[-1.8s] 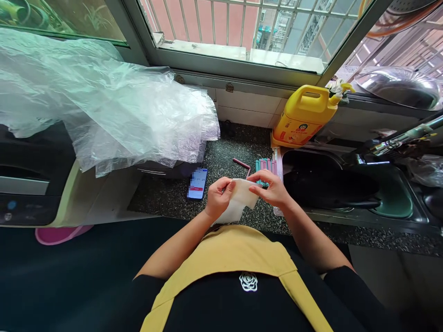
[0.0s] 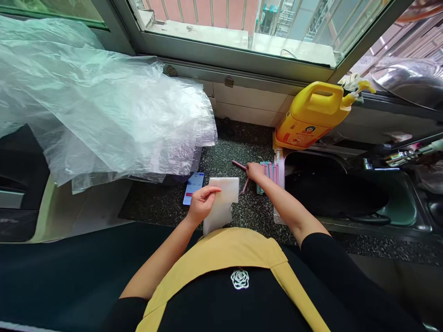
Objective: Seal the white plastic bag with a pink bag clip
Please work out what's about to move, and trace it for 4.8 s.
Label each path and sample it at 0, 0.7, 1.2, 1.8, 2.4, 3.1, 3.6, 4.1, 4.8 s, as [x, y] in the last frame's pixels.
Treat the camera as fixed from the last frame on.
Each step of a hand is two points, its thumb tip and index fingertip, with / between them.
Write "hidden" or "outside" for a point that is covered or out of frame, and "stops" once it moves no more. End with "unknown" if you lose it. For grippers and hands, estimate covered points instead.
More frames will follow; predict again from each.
white plastic bag: [221, 201] [223, 202] [229, 205] [234, 231] [223, 213] [231, 212] [241, 215] [241, 212] [239, 210]
pink bag clip: [244, 172] [263, 168] [264, 189] [214, 189] [234, 187] [262, 182] [271, 178] [271, 194] [273, 203]
left hand: [214, 192]/[221, 192] [216, 191]/[224, 191] [224, 193]/[230, 192] [224, 224]/[228, 223] [219, 205]/[222, 203] [231, 196]/[232, 195] [238, 199]/[238, 197] [237, 193]/[233, 187] [232, 189]/[226, 183]
right hand: [247, 169]/[246, 169] [259, 171]/[261, 165] [259, 185]/[253, 177] [211, 190]/[212, 189] [229, 180]/[228, 182] [257, 173]/[255, 171] [269, 170]/[270, 170] [263, 185]/[263, 183] [264, 200]/[261, 190]

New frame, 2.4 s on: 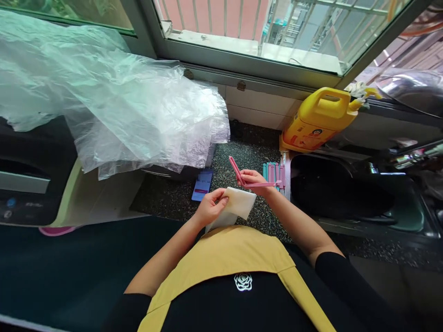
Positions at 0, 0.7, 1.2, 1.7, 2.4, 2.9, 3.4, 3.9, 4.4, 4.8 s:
white plastic bag: [234, 207] [242, 205] [252, 208] [252, 205] [251, 202] [249, 201] [248, 200] [248, 205] [248, 208] [253, 205]
pink bag clip: [244, 182] [271, 177] [279, 174] [280, 187] [284, 193] [280, 190] [267, 184] [252, 185] [253, 185] [259, 190]
left hand: [230, 199]/[233, 197] [243, 190]/[243, 189] [250, 192]/[248, 191] [250, 186]/[244, 181] [246, 181]/[238, 177] [242, 180]/[236, 176] [243, 180]/[237, 178] [246, 185]/[241, 183] [249, 190]/[244, 187] [253, 191]/[249, 189]
right hand: [239, 176]/[238, 178] [267, 170]/[264, 168] [278, 168]/[279, 168] [273, 180]/[273, 179] [275, 193]/[274, 183] [277, 194]/[271, 181] [271, 189]/[262, 180] [262, 189]/[259, 183] [263, 189]/[264, 183] [264, 195]/[265, 187]

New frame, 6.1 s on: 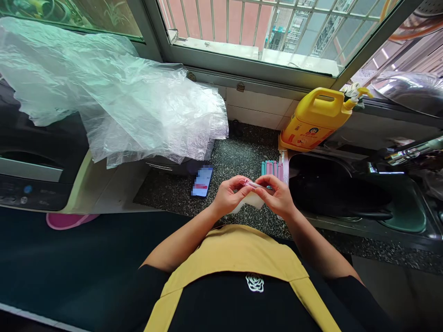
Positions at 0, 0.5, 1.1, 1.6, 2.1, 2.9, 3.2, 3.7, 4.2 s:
white plastic bag: [251, 200] [251, 201] [252, 201] [252, 201] [244, 198] [251, 190] [257, 185] [251, 177] [250, 172]
pink bag clip: [253, 184] [256, 186] [257, 187] [257, 186] [256, 182] [270, 164] [280, 158] [264, 161] [253, 145]
left hand: [254, 187]/[251, 186] [256, 187]/[252, 189] [257, 187]/[254, 190] [258, 185]/[256, 188] [249, 176]/[246, 180] [240, 187]/[231, 197] [234, 191]/[227, 200] [240, 183]/[243, 167] [254, 144]/[252, 145]
right hand: [253, 188]/[255, 188] [252, 190]/[252, 191] [253, 190]/[254, 192] [253, 189]/[255, 193] [260, 187]/[264, 190] [277, 171]/[279, 174] [286, 167]/[286, 169] [273, 168]/[273, 170] [255, 170]/[254, 166]

